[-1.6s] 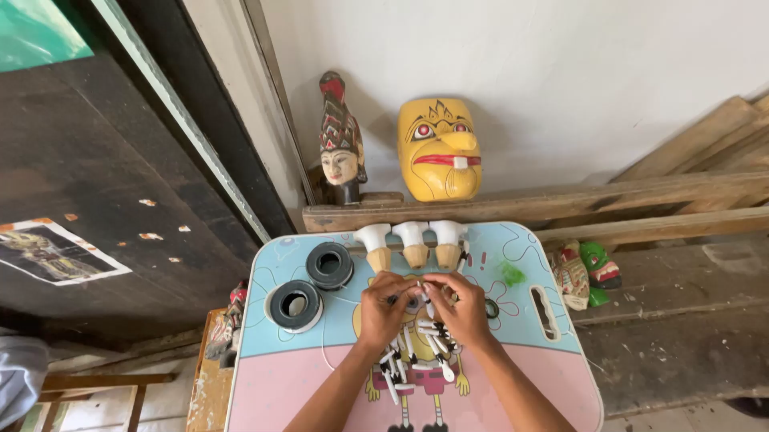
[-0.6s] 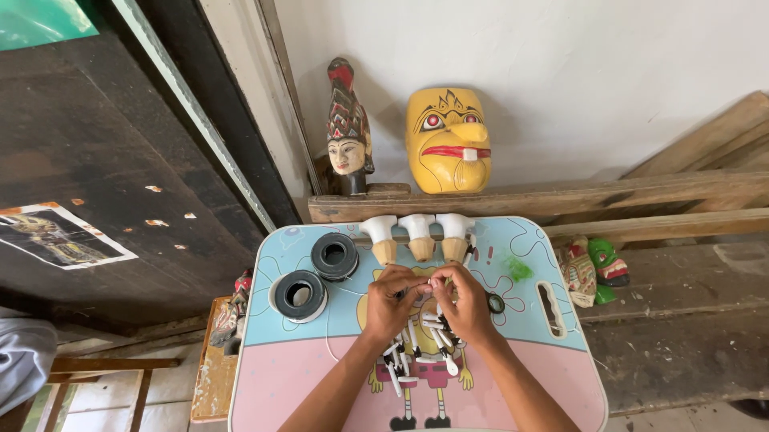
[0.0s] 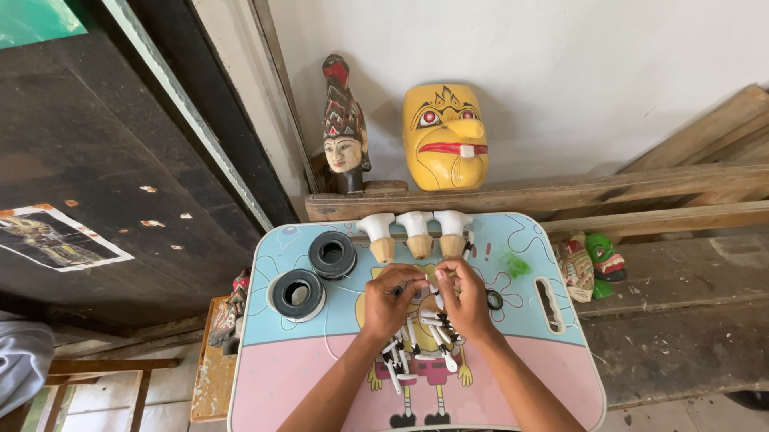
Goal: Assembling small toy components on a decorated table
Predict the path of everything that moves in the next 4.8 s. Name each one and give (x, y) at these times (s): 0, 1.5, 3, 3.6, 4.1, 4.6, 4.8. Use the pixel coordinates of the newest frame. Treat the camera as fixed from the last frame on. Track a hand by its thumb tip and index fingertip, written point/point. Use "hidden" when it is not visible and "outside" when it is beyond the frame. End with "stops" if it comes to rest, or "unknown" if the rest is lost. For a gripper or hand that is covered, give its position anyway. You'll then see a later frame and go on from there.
small white puppet arm with black band: (437, 296) (423, 298) stops

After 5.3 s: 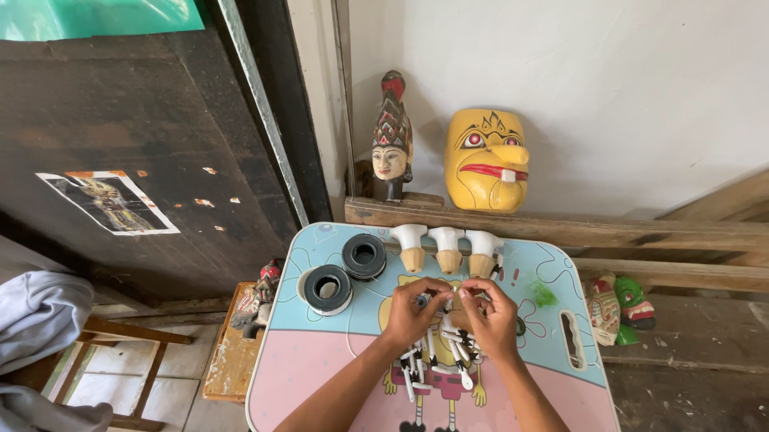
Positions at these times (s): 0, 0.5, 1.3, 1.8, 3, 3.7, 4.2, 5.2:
left hand: (454, 295)/(452, 292) (455, 297)/(454, 294) (454, 295)/(454, 292) (455, 292)/(454, 292) (456, 293)/(455, 293) (455, 293)/(454, 293) (448, 288)/(446, 287) (443, 282)/(441, 280)

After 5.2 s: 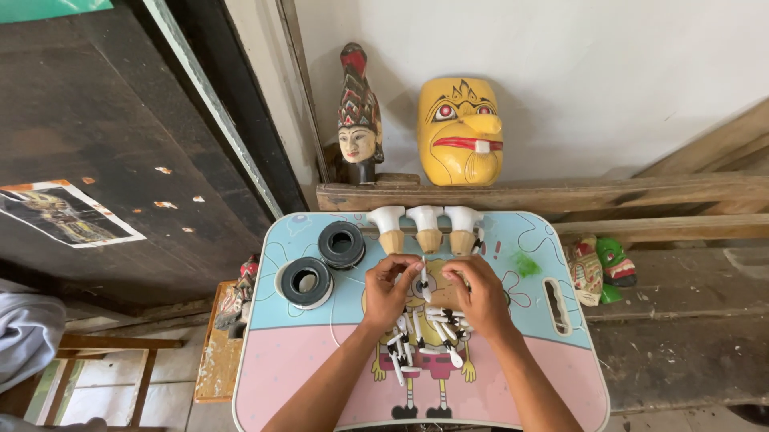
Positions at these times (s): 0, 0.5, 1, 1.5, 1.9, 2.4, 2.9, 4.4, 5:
left hand: (423, 265)/(421, 262) (427, 268)/(425, 267) (431, 271)/(429, 270) (433, 273)/(432, 272) (434, 273)/(432, 272) (433, 273)/(431, 272) (437, 276)/(436, 275) (430, 273)/(430, 272) (437, 278)/(436, 277)

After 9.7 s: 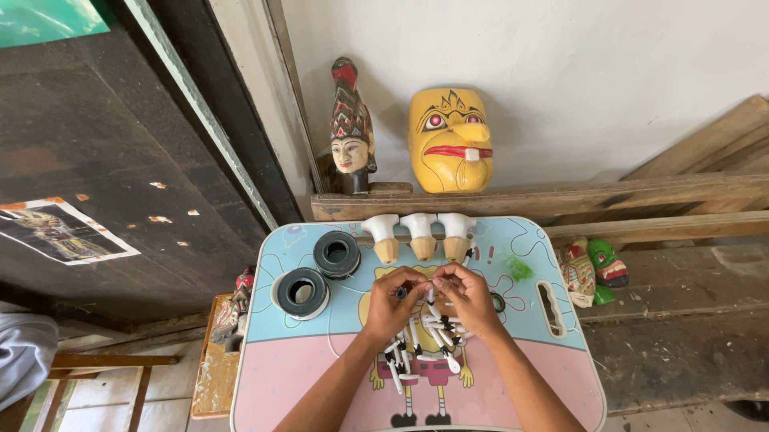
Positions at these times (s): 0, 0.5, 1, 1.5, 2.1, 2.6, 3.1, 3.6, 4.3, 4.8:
small white puppet arm with black band: (431, 302) (431, 303) (431, 299) (461, 287) (420, 307) (420, 306) (424, 313) (426, 310) (423, 308) (425, 314)
left hand: (432, 282)/(431, 281) (428, 278)/(431, 279) (403, 270)/(410, 273) (411, 275)/(417, 275) (431, 280)/(433, 279) (422, 281)/(420, 268) (432, 288)/(431, 285) (430, 284)/(432, 282) (428, 287)/(434, 271) (432, 295)/(436, 284)
right hand: (436, 278)/(433, 277) (433, 279)/(430, 280) (435, 279)/(431, 279) (461, 267)/(462, 279) (430, 285)/(425, 281) (428, 284)/(423, 282) (436, 279)/(433, 275) (432, 284)/(428, 279) (430, 290)/(424, 285) (427, 294)/(423, 292)

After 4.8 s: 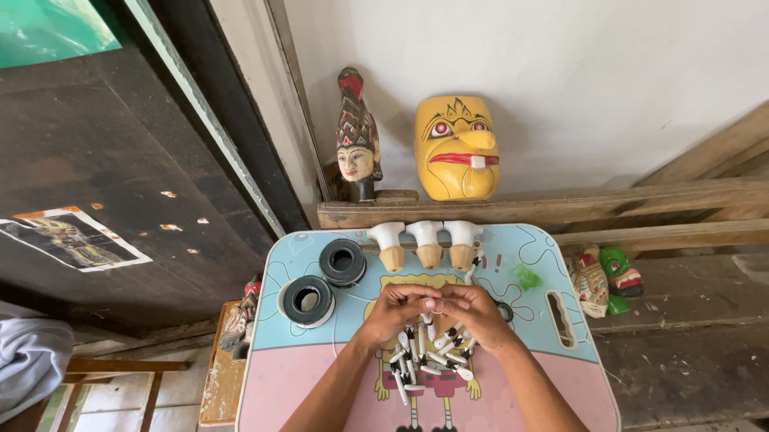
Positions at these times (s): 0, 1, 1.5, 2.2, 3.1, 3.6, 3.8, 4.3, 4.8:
short white string: (434, 301) (433, 296) (434, 286) (434, 284) (422, 287) (426, 285) (432, 283) (425, 288) (431, 284)
left hand: (436, 305)/(440, 294) (438, 296)/(441, 287) (434, 286)/(436, 281) (425, 284)/(429, 286) (414, 279)/(416, 282) (416, 281)/(418, 283) (420, 283)/(422, 286) (413, 280)/(416, 281) (424, 286)/(425, 289)
right hand: (432, 304)/(427, 302) (434, 300)/(427, 300) (440, 291)/(434, 292) (440, 289)/(438, 292) (429, 298)/(426, 295) (435, 293)/(433, 290) (440, 288)/(438, 283) (433, 293)/(430, 290) (437, 289)/(438, 284)

